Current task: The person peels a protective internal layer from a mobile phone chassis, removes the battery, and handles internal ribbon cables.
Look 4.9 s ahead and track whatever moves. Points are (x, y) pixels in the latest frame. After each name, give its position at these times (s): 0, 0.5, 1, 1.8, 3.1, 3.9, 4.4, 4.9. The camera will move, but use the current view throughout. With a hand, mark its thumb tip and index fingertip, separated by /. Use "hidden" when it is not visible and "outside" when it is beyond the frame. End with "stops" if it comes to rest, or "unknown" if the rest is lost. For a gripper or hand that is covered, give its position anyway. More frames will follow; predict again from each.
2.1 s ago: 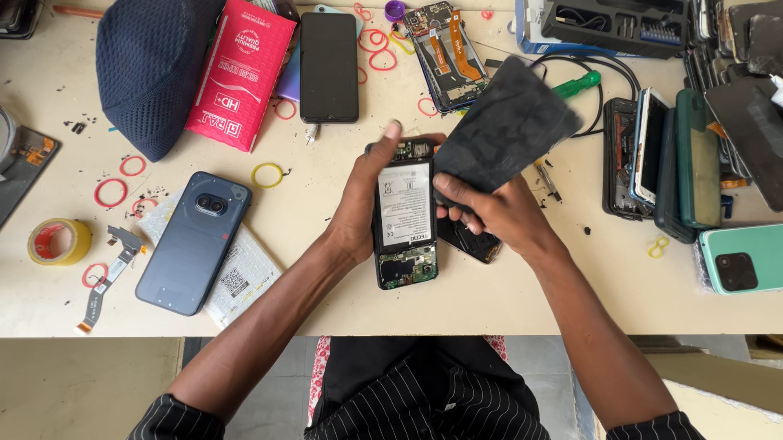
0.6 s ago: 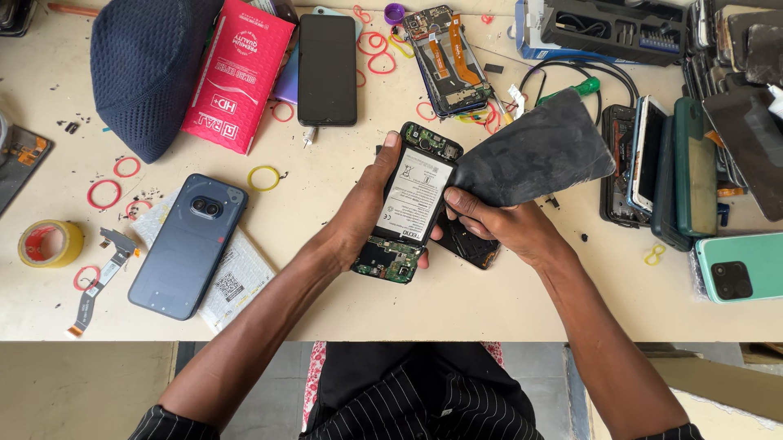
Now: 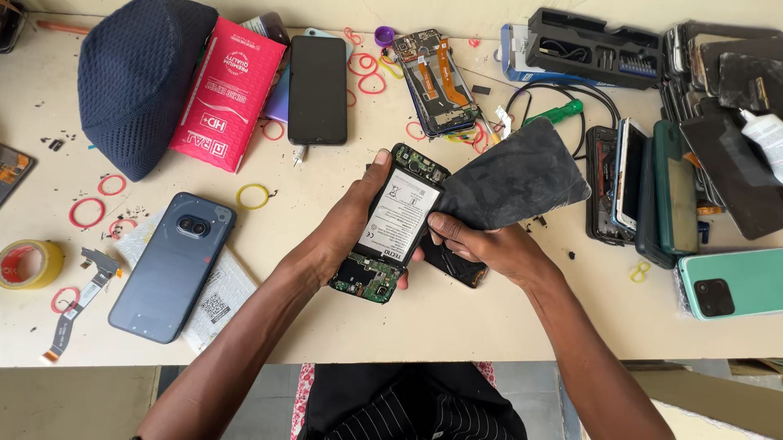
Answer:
opened phone chassis with battery: (391, 222) (390, 229) (388, 220) (395, 216) (390, 217) (395, 201) (392, 211) (389, 208)
thin dark flexible sheet: (514, 178) (507, 187) (504, 178) (507, 173) (496, 178) (500, 136) (500, 151) (498, 171)
left hand: (379, 153)/(424, 205) (379, 158)/(423, 211) (383, 148)/(421, 205) (376, 146)/(424, 197) (384, 144)/(420, 210) (365, 140)/(428, 175) (405, 165)/(418, 199) (409, 169)/(412, 195)
right hand: (432, 220)/(440, 236) (430, 230)/(436, 244) (427, 225)/(432, 235) (429, 222)/(436, 236) (421, 230)/(425, 243) (434, 198)/(437, 201) (427, 205)/(434, 206) (423, 211)/(428, 211)

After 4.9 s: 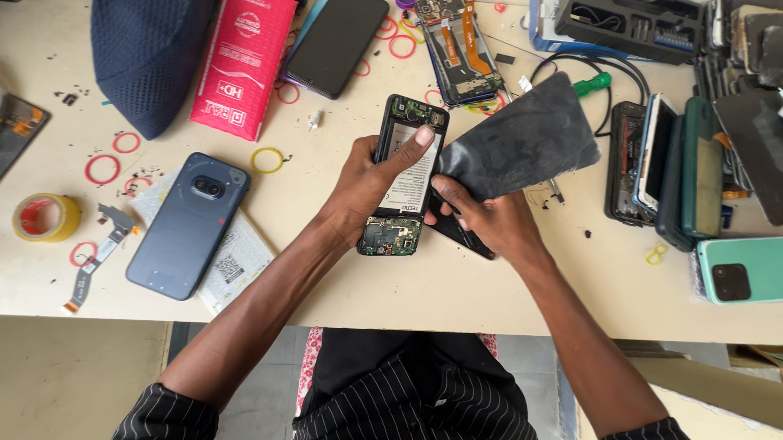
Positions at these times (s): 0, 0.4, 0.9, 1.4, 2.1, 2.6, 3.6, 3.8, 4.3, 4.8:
opened phone chassis with battery: (403, 177) (400, 184) (400, 186) (401, 187) (402, 186) (405, 186) (419, 186) (423, 182) (426, 186) (430, 205)
thin dark flexible sheet: (520, 142) (523, 122) (525, 122) (524, 125) (522, 129) (524, 135) (547, 135) (555, 122) stops
left hand: (426, 134)/(427, 165) (405, 114)/(442, 159) (393, 109)/(441, 147) (395, 111)/(441, 148) (391, 107)/(444, 144) (393, 109)/(445, 147) (407, 123)/(453, 179) (396, 116)/(461, 146) (392, 129)/(461, 171) (420, 145)/(464, 196)
right hand: (438, 182)/(443, 184) (441, 190)/(450, 187) (444, 191)/(451, 186) (443, 192)/(450, 184) (445, 192)/(451, 179) (449, 193)/(452, 182) (459, 180)/(462, 190) (463, 168)/(469, 176) (464, 165)/(470, 176) (475, 188)/(480, 182)

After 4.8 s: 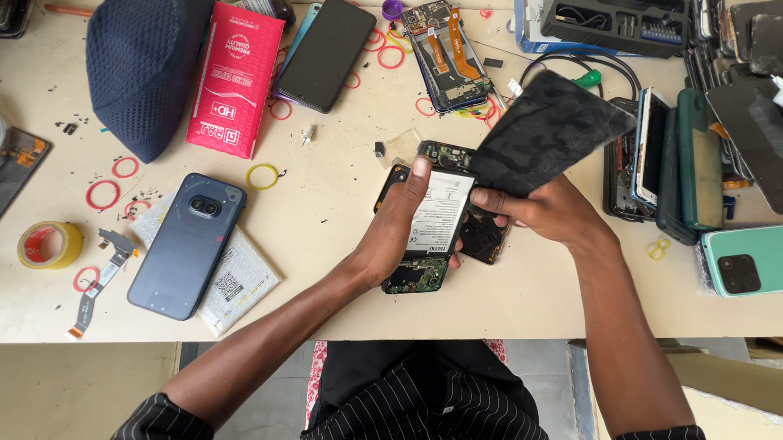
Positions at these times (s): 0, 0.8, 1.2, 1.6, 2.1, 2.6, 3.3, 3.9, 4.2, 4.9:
opened phone chassis with battery: (429, 218) (422, 212) (423, 208) (417, 206) (417, 203) (407, 202) (419, 191) (407, 204) (402, 208) (406, 196)
thin dark flexible sheet: (548, 132) (547, 133) (547, 133) (552, 138) (540, 162) (534, 159) (539, 122) (531, 152) (525, 160) (538, 147)
left hand: (416, 160)/(463, 206) (395, 152)/(458, 199) (389, 148)/(460, 188) (399, 134)/(452, 191) (398, 130)/(444, 193) (399, 121)/(440, 186) (389, 124)/(455, 166) (390, 131)/(438, 174) (396, 128)/(439, 183) (410, 129)/(452, 169)
right hand: (474, 197)/(479, 190) (465, 183)/(469, 190) (463, 175)/(469, 184) (457, 190)/(461, 206) (449, 201)/(455, 222) (445, 210)/(444, 225) (454, 179)/(461, 176) (450, 201)/(457, 215) (442, 208)/(452, 225) (450, 197)/(449, 209)

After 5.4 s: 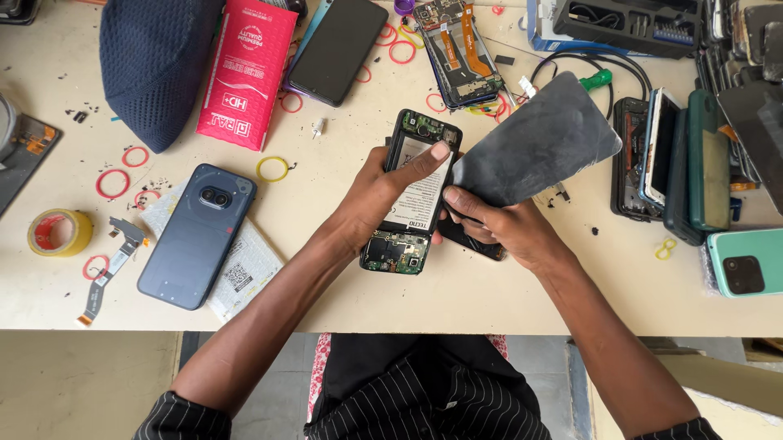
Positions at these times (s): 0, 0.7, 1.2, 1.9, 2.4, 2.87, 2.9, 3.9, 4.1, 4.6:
opened phone chassis with battery: (411, 192) (414, 193) (414, 201) (423, 200) (430, 204) (434, 202) (434, 203) (428, 209) (426, 206) (420, 217)
thin dark flexible sheet: (536, 142) (538, 146) (528, 144) (531, 111) (557, 128) (577, 146) (577, 149) (548, 134) (525, 115) (520, 152)
left hand: (442, 146)/(437, 170) (442, 143)/(443, 178) (424, 136)/(450, 171) (394, 133)/(464, 165) (422, 136)/(481, 131) (417, 135)/(486, 136) (417, 135)/(486, 137) (429, 144)/(469, 182) (416, 135)/(468, 142) (421, 129)/(469, 161)
right hand: (450, 193)/(455, 210) (450, 191)/(457, 210) (453, 203)/(451, 200) (462, 191)/(467, 141) (468, 178)/(477, 164) (484, 188)/(531, 156) (484, 188)/(531, 156) (478, 178)/(486, 162) (478, 176)/(485, 155) (469, 181)/(473, 177)

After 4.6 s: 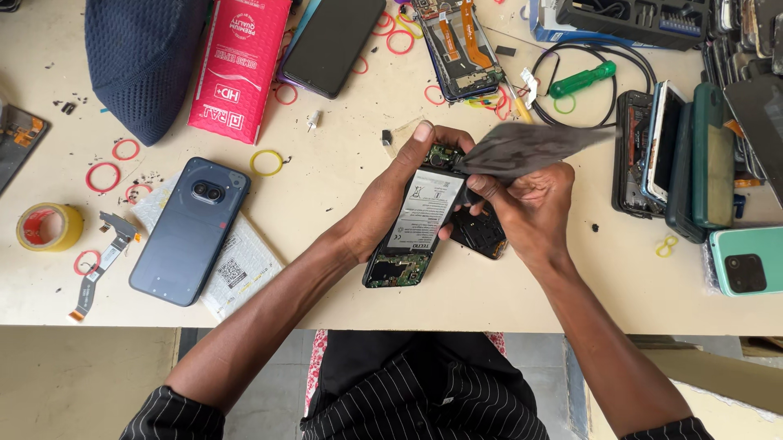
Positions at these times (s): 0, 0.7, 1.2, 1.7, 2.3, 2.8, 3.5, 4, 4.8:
opened phone chassis with battery: (418, 215) (413, 224) (413, 225) (409, 225) (407, 225) (408, 225) (410, 219) (416, 227) (413, 230)
thin dark flexible sheet: (524, 149) (494, 166) (506, 156) (504, 153) (510, 159) (515, 163) (490, 155) (476, 121) (489, 141)
left hand: (420, 124)/(471, 158) (428, 133)/(468, 160) (437, 138)/(468, 158) (434, 136)/(472, 159) (435, 132)/(467, 166) (429, 135)/(465, 168) (426, 130)/(461, 176) (421, 129)/(463, 157) (422, 135)/(459, 162)
right hand: (470, 178)/(474, 174) (473, 182)/(508, 165) (469, 183)/(473, 187) (466, 182)/(467, 181) (467, 184)/(471, 185) (468, 187)/(472, 188) (464, 182)/(467, 186) stops

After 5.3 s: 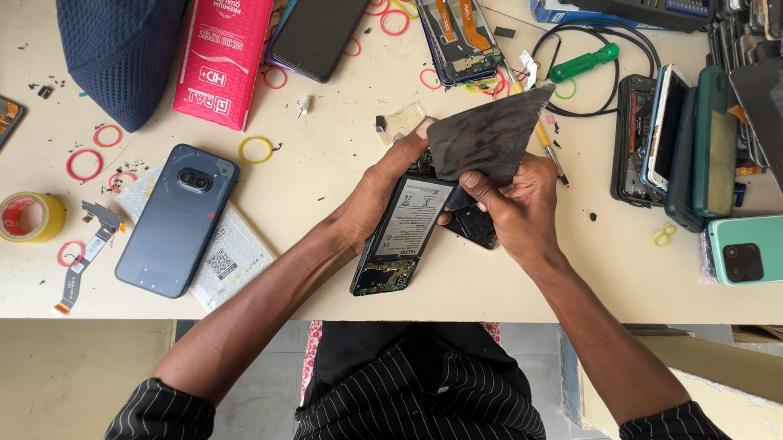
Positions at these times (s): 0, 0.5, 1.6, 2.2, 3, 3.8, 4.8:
opened phone chassis with battery: (404, 222) (403, 227) (399, 230) (398, 232) (396, 234) (394, 240) (392, 243)
thin dark flexible sheet: (485, 138) (485, 142) (490, 152) (489, 156) (493, 161) (494, 179) (499, 191)
left hand: (422, 126)/(460, 159) (422, 129)/(458, 134) (430, 126)/(456, 147) (429, 128)/(452, 145) (435, 140)/(451, 134) (432, 155)/(453, 133) (434, 154)/(450, 135)
right hand: (460, 177)/(466, 181) (461, 181)/(469, 189) (463, 185)/(470, 188) (463, 189)/(471, 196) (465, 193)/(471, 192) (461, 198)/(469, 203) (461, 203)/(457, 189)

